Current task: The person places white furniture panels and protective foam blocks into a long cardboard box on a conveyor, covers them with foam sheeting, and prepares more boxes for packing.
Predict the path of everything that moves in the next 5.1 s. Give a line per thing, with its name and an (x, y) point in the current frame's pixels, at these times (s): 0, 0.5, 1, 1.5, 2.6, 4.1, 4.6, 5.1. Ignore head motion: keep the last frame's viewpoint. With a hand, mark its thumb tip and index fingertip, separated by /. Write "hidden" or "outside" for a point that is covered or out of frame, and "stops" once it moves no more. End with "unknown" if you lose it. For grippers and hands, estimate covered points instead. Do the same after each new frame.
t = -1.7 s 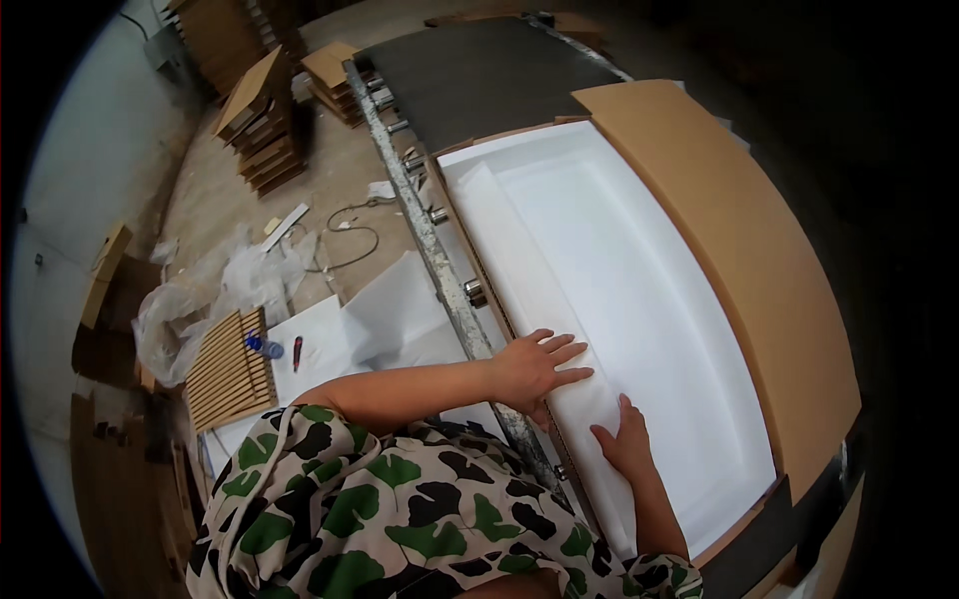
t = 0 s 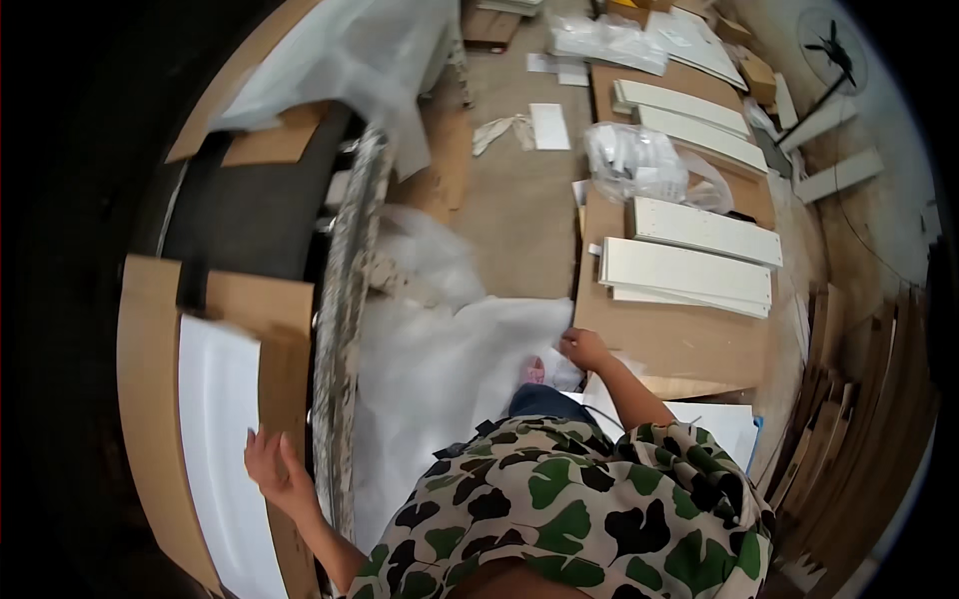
small white foam block: hidden hidden hidden hidden hidden (615, 266) (602, 265) (570, 295)
long white drilled furniture panels: (686, 274) (686, 274) (686, 274) (686, 274) (686, 274) (662, 253) (665, 264) (672, 281)
left hand: (279, 449)/(274, 444) (448, 257)/(445, 251) (547, 127)/(548, 122) (602, 159)/(600, 160) (604, 177)/(608, 176) (615, 237)/(613, 234) (617, 241)/(611, 239) (581, 266)/(565, 271)
right hand: (564, 356)/(564, 351) (635, 432)/(635, 441) (582, 369)/(579, 377) (585, 301)/(583, 308) (597, 206)/(597, 207) (607, 256)/(612, 267) (603, 258)/(605, 268) (576, 293)/(573, 302)

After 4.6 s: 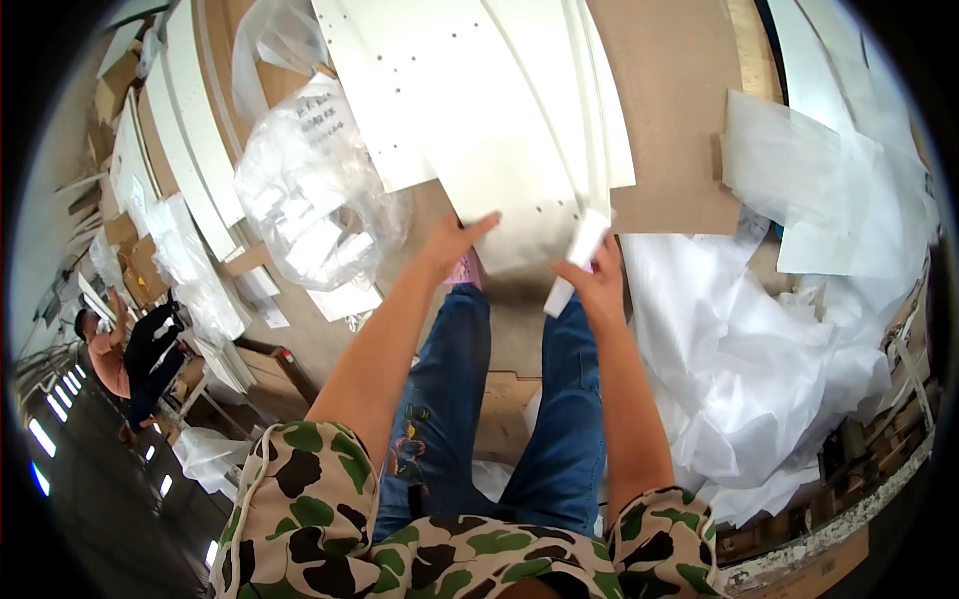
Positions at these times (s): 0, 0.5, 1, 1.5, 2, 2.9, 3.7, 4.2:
small white foam block: (577, 262) (696, 447) outside outside outside outside outside outside
long white drilled furniture panels: (509, 97) (632, 152) (702, 484) outside hidden outside (705, 596) (704, 591)
left hand: (497, 219)/(489, 215) (629, 399)/(631, 391) (545, 209)/(592, 215) (759, 561)/(767, 528) unknown
right hand: (563, 272)/(577, 244) (697, 451)/(703, 420) outside/(646, 594) outside outside outside outside outside

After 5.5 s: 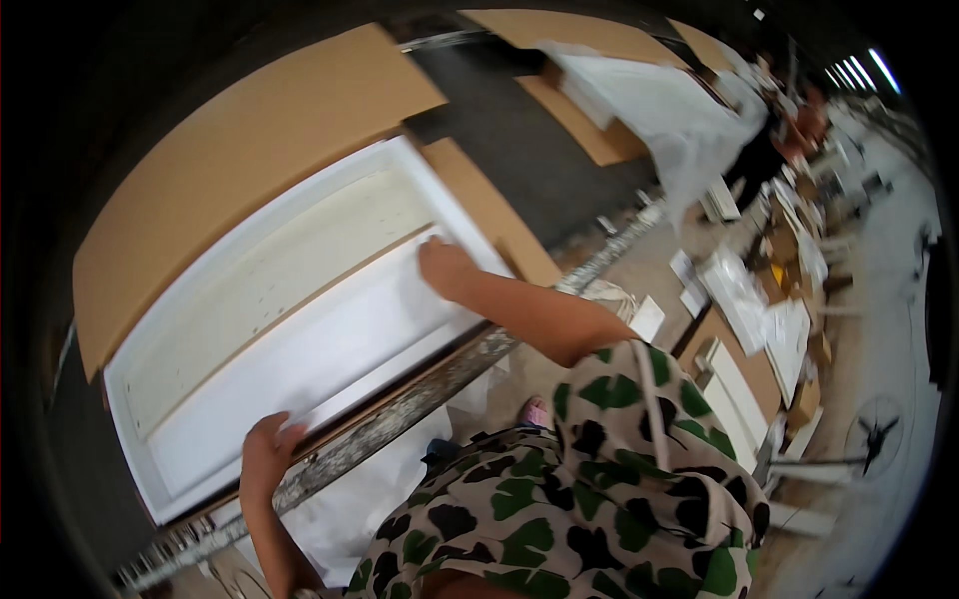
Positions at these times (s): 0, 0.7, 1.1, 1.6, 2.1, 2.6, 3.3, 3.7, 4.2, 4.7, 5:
wide white drilled furniture panels: hidden (730, 425) (730, 425) (730, 425) (730, 425) (713, 412) (722, 380) (721, 375) (746, 391) (754, 399) (737, 387)
left hand: (296, 429)/(283, 418) (637, 356)/(635, 351) (707, 318)/(708, 315) (723, 305)/(721, 304) (721, 349)/(717, 346) (708, 385)/(709, 383) (727, 369)/(725, 359) (716, 357)/(715, 345) (731, 359)/(724, 359) (743, 374)/(731, 379) (745, 379)/(729, 383)
right hand: (435, 267)/(435, 259) (663, 403)/(665, 392) (674, 395)/(675, 391) (681, 393)/(677, 399) (706, 382)/(700, 385) (700, 401)/(691, 409) (717, 369)/(710, 373) (709, 363)/(701, 370) (717, 380)/(712, 378) (746, 370)/(737, 381) (760, 359)/(753, 365)

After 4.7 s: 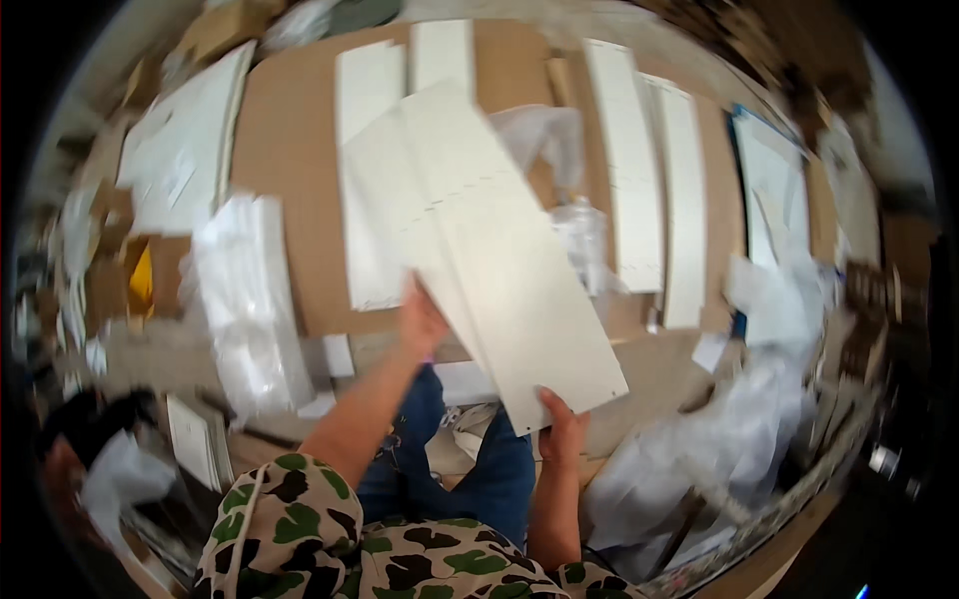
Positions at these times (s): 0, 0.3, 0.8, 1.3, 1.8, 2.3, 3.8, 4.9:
wide white drilled furniture panels: (487, 247) (592, 370) (774, 478) (832, 513) (785, 586) (772, 569) (754, 572) (780, 557)
left hand: (424, 284)/(450, 288) (444, 281)/(466, 289) (760, 376)/(756, 370) (886, 437)/(879, 435) (798, 553)/(787, 555) (784, 534)/(780, 534) (717, 579)/(709, 585) (734, 572)/(725, 576)
right hand: (548, 391)/(560, 369) (635, 490)/(634, 471) (733, 582)/(740, 566) outside outside outside (675, 586)/(672, 589) outside

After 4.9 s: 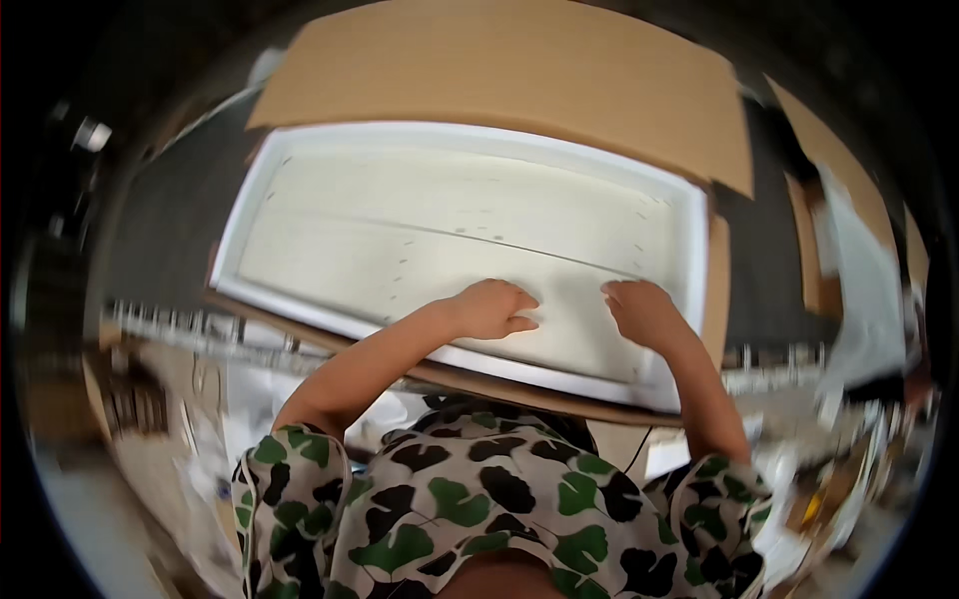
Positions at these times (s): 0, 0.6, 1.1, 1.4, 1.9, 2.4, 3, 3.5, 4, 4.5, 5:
translucent white foam sheet: (317, 424) (317, 424) (317, 424) (336, 414) (315, 501) (471, 506) (573, 544) (524, 535) (426, 470) (552, 266) (554, 287)
left hand: (530, 328)/(535, 308) (393, 488)/(398, 488) (424, 520)/(429, 519) (414, 539)/(418, 539) (389, 470)/(352, 453) (522, 503)/(525, 493) (534, 442)/(545, 410) (363, 478)/(359, 473) unknown
right hand: (619, 305)/(616, 303) (371, 366)/(365, 366) (436, 442)/(430, 439) (435, 431)/(433, 424) (495, 521)/(495, 514) (709, 469)/(711, 457) (822, 573)/(830, 551) (770, 498)/(763, 501) unknown

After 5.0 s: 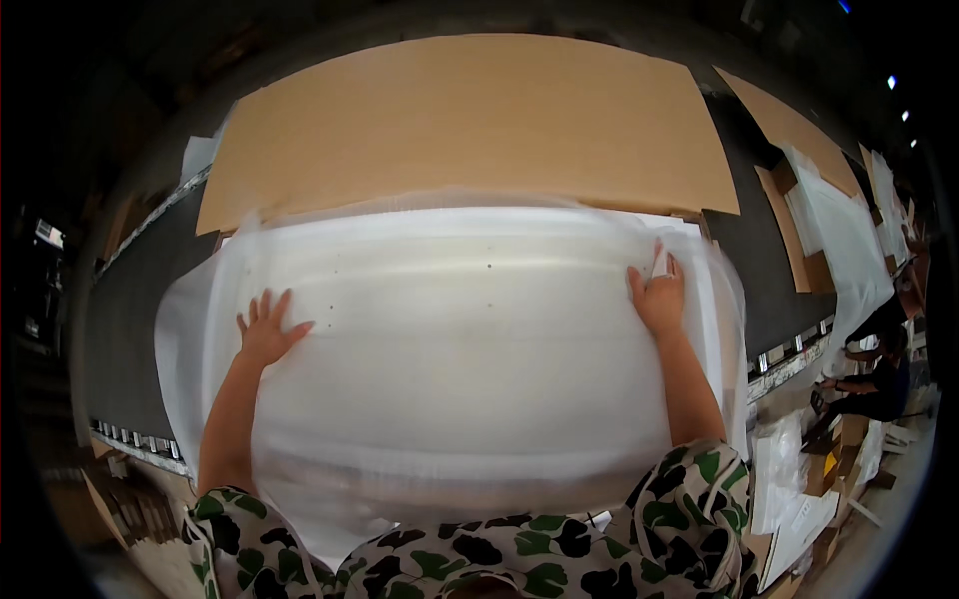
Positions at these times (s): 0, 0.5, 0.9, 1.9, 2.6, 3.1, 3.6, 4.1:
long cardboard box: (472, 322) (472, 322) (472, 322) (448, 305) (297, 394) (194, 555) hidden hidden
translucent white foam sheet: (465, 359) (430, 370) (428, 368) (431, 369) (334, 436) (334, 436) hidden hidden
left hand: (307, 326)/(283, 292) (285, 281)/(278, 284) (391, 269)/(372, 239) (299, 304)/(271, 293) (238, 563)/(236, 554) outside (336, 596)/outside (283, 566)/(292, 568)
right hand: (634, 272)/(660, 239) (678, 264)/(709, 229) (539, 253)/(543, 234) (655, 294)/(665, 271) (353, 451)/(351, 401) (221, 542)/(208, 537) (185, 484)/(178, 481) (144, 468)/(141, 467)

